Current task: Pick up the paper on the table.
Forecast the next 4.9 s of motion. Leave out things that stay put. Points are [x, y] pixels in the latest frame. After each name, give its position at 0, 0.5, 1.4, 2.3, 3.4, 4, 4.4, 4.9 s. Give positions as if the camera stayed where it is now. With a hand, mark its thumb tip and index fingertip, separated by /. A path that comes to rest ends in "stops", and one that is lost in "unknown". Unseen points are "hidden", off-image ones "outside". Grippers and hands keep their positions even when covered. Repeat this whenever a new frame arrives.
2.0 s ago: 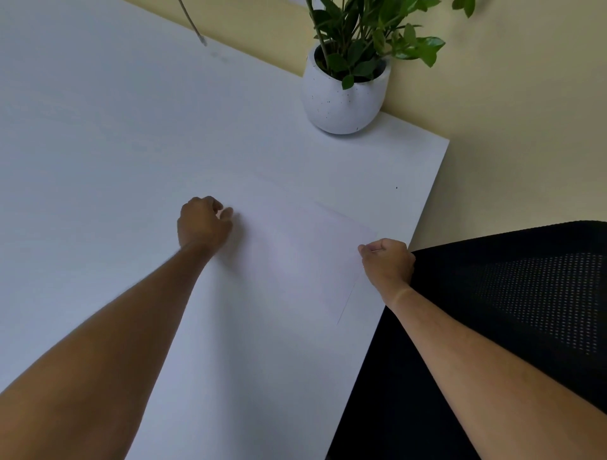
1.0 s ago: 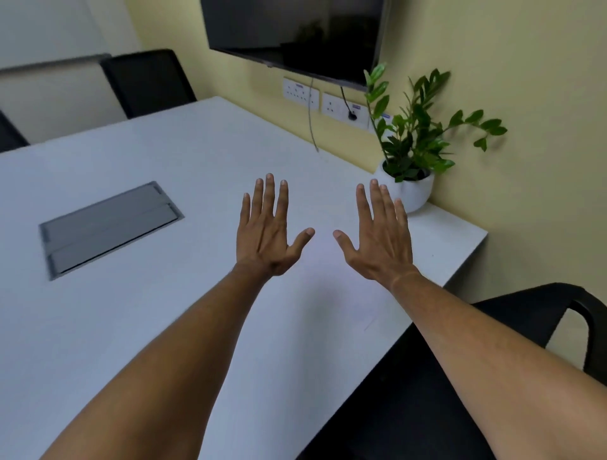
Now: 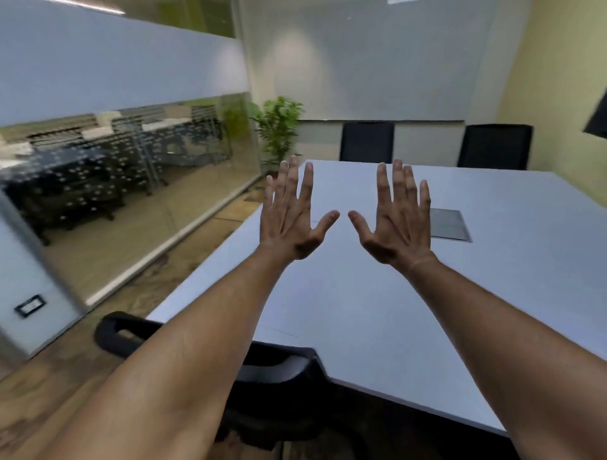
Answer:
left hand: [335, 210]/[307, 163] [114, 213]/[78, 166] [122, 169]/[109, 141] [189, 153]/[192, 133] [292, 175]/[304, 166] [304, 199]/[314, 197] [305, 201]/[314, 199] [306, 202]/[312, 202]
right hand: [354, 210]/[386, 166] [139, 209]/[170, 164] [140, 167]/[161, 141] [200, 156]/[213, 140] [291, 179]/[303, 176] [300, 205]/[305, 212] [298, 210]/[303, 218] [297, 209]/[303, 217]

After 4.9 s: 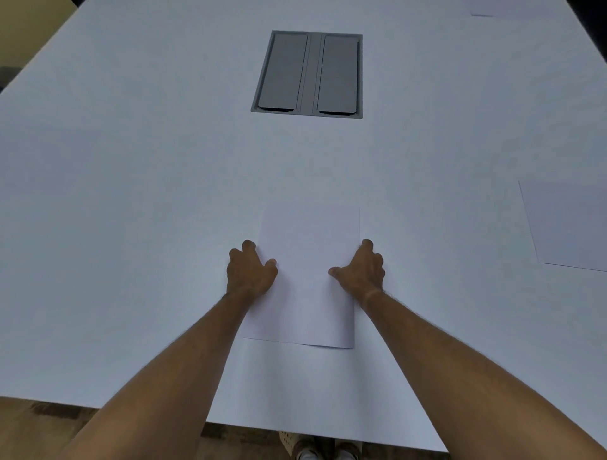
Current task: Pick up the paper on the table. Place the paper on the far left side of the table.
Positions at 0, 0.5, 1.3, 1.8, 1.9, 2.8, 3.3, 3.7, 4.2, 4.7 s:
white sheet of paper: [304, 269] [306, 273] [302, 245] [173, 205] [103, 207] outside outside outside outside outside
left hand: [273, 259]/[252, 248] [272, 258]/[252, 251] [240, 232]/[240, 233] [44, 230]/[53, 236] outside unknown
right hand: [332, 270]/[362, 248] [353, 258]/[360, 260] [353, 224]/[350, 226] [240, 167]/[240, 164] [170, 158]/[176, 156] outside outside outside outside outside

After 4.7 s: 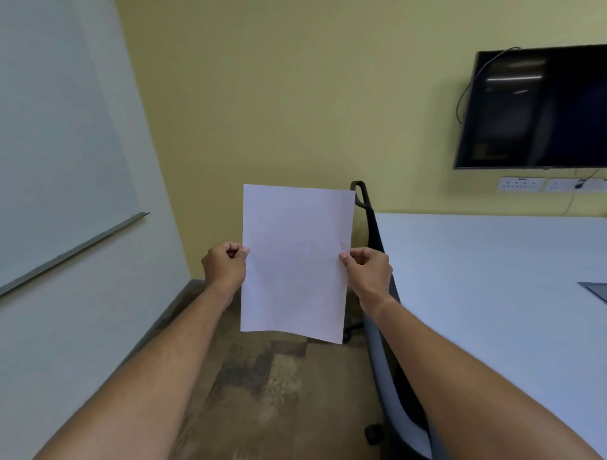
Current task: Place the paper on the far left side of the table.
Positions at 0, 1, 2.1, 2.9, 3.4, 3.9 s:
white sheet of paper: [295, 262] [369, 205] [433, 213] [421, 235] stops
left hand: [244, 246]/[245, 249] [350, 187]/[350, 189] [430, 197]/[430, 198] [422, 223]/[422, 224] stops
right hand: [342, 250]/[344, 253] [398, 206]/[399, 209] [448, 221]/[448, 224] [431, 243]/[430, 243] [428, 244]/[428, 247] [430, 244]/[430, 248]

